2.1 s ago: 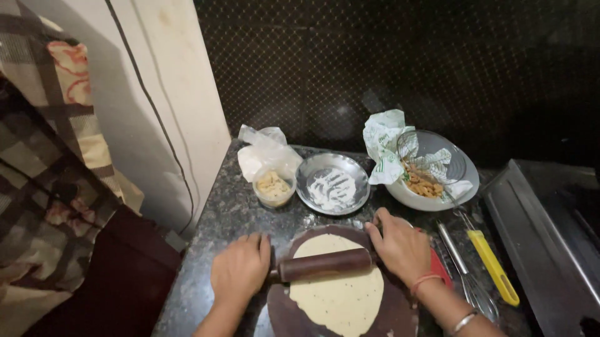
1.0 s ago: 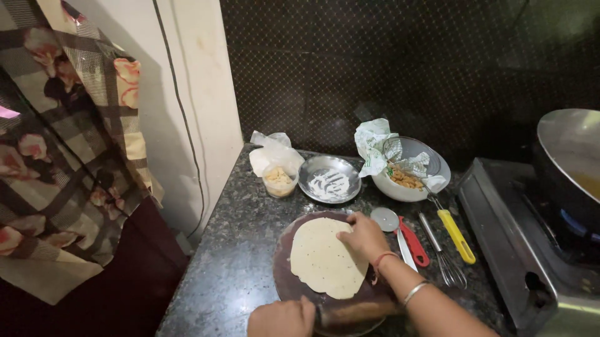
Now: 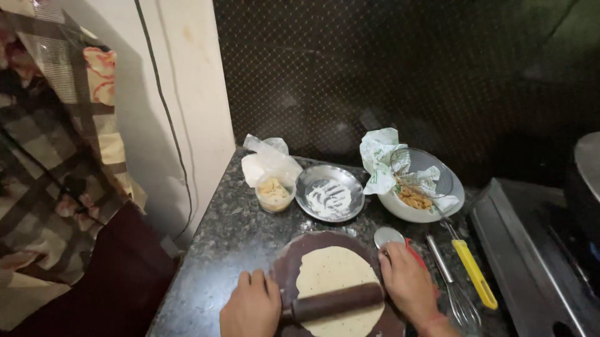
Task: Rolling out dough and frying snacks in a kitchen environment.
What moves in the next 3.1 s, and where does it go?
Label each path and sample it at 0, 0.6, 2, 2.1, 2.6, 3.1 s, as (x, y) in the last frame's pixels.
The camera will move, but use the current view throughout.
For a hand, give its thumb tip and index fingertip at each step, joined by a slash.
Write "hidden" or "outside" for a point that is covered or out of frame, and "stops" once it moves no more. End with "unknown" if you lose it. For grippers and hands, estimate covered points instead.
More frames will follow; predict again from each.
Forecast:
dark wooden rolling pin: (337, 302) (325, 249) outside outside (340, 290) (326, 268)
left hand: (270, 277)/(262, 281) (273, 217)/(265, 223) outside outside (281, 260)/(273, 264) (271, 239)/(261, 243)
right hand: (382, 257)/(384, 252) (363, 202)/(366, 199) (365, 250)/(363, 242) (383, 265)/(383, 254) (382, 244)/(385, 239) (358, 227)/(364, 228)

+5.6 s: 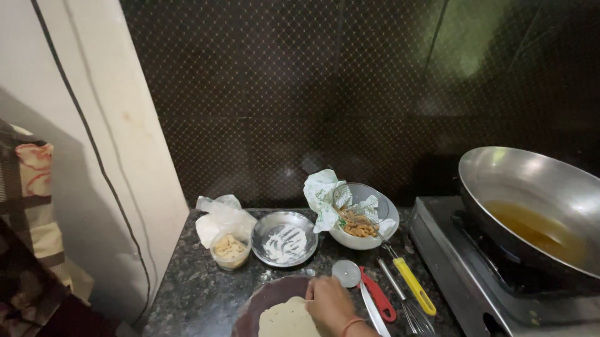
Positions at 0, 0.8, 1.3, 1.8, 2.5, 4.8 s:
dark wooden rolling pin: hidden outside (300, 295) outside (275, 308) outside
right hand: (312, 301)/(312, 300) (360, 328)/(357, 320) (329, 247)/(333, 248) (345, 303)/(350, 300) (323, 262)/(322, 257) (343, 295)/(348, 289)

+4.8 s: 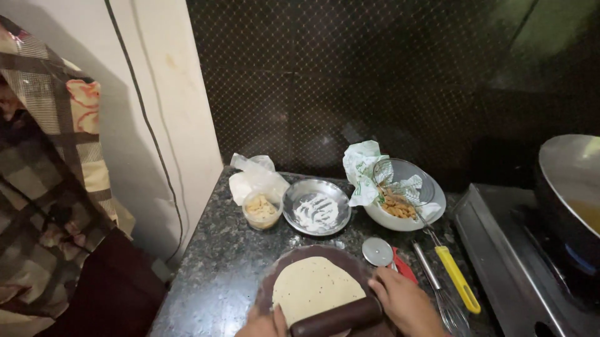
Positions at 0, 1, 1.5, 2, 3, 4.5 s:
dark wooden rolling pin: (336, 319) (338, 323) outside (290, 282) outside (316, 279)
left hand: (273, 327)/(265, 318) (296, 310)/(271, 307) outside (228, 248)/(220, 258) (247, 332)/(235, 336) (265, 253)/(257, 254)
right hand: (373, 282)/(378, 277) (386, 293)/(387, 290) (371, 312)/(374, 304) (324, 230)/(334, 227) (358, 307)/(358, 307) (360, 247)/(365, 245)

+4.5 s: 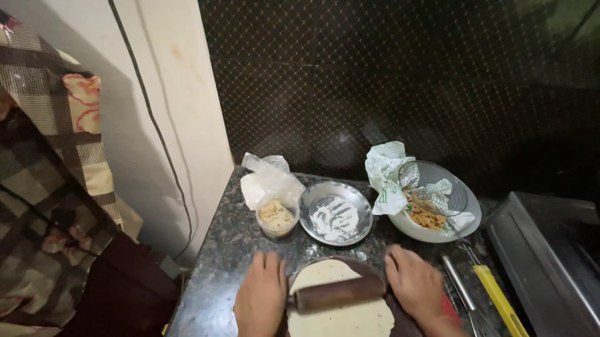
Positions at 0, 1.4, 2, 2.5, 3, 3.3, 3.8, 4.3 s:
dark wooden rolling pin: (339, 294) (320, 284) (323, 300) (322, 279) outside outside (341, 326) outside
flat round dough sheet: (339, 312) (339, 312) (339, 312) (339, 312) (339, 312) (339, 312) (332, 300) (336, 306)
left hand: (283, 263)/(274, 263) (263, 253)/(252, 260) (262, 279)/(250, 273) (263, 256)/(252, 255) outside/(280, 329) unknown
right hand: (388, 259)/(393, 257) (360, 245)/(365, 241) (360, 260)/(369, 258) (362, 240)/(368, 240) (415, 313)/(413, 305) outside/(431, 333) (388, 266)/(395, 263) (395, 289)/(401, 284)

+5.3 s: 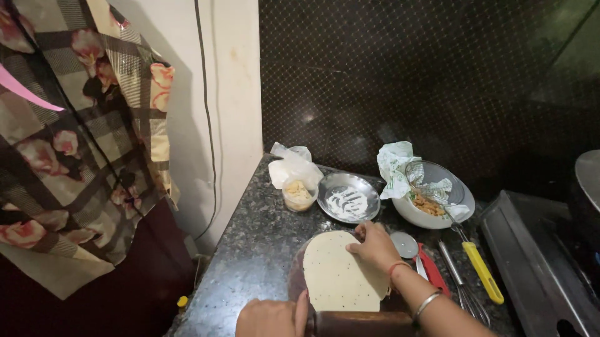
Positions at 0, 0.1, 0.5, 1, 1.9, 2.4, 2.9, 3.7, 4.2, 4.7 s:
dark wooden rolling pin: (362, 324) (363, 324) (371, 322) (371, 334) (380, 328) (342, 265) (345, 268) (333, 243) (327, 302) (335, 243)
left hand: (305, 299)/(287, 320) (307, 293)/(290, 314) (315, 285)/(297, 304) (322, 299)/(305, 321) (322, 287)/(304, 312) (294, 241)/(286, 251) (297, 245)/(286, 244) (281, 222)/(277, 229) (263, 291)/(254, 311) (296, 213)/(289, 226)
right hand: (349, 247)/(359, 235) (351, 249)/(357, 241) (348, 248)/(342, 238) (410, 287)/(410, 273) (398, 260)/(402, 262) (383, 233)/(385, 230) (389, 246)/(394, 246) (362, 208)/(369, 210) (376, 271)/(380, 267) (378, 211)/(380, 208)

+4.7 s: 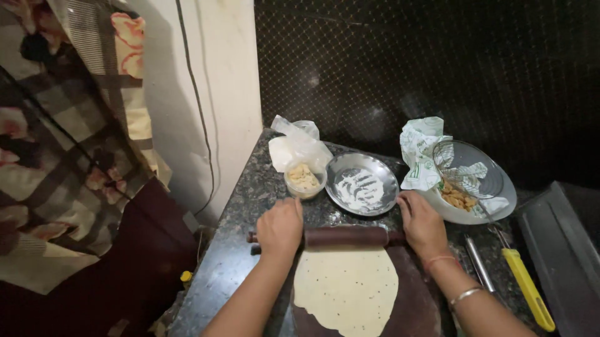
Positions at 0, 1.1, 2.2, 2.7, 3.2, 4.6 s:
dark wooden rolling pin: (345, 237) (317, 212) (334, 198) (329, 199) stops
knife with green handle: (464, 323) (464, 323) (458, 285) (464, 311) (466, 319) (436, 296)
left hand: (299, 202)/(292, 216) (271, 224)/(262, 248) (325, 236)/(305, 220) (297, 243)/(281, 224) (318, 260)/(305, 242) (353, 289)/(330, 260)
right hand: (399, 201)/(403, 197) (456, 271)/(460, 261) (464, 297)/(466, 277) (466, 292)/(471, 280) (446, 260)/(451, 240) (431, 283)/(437, 268)

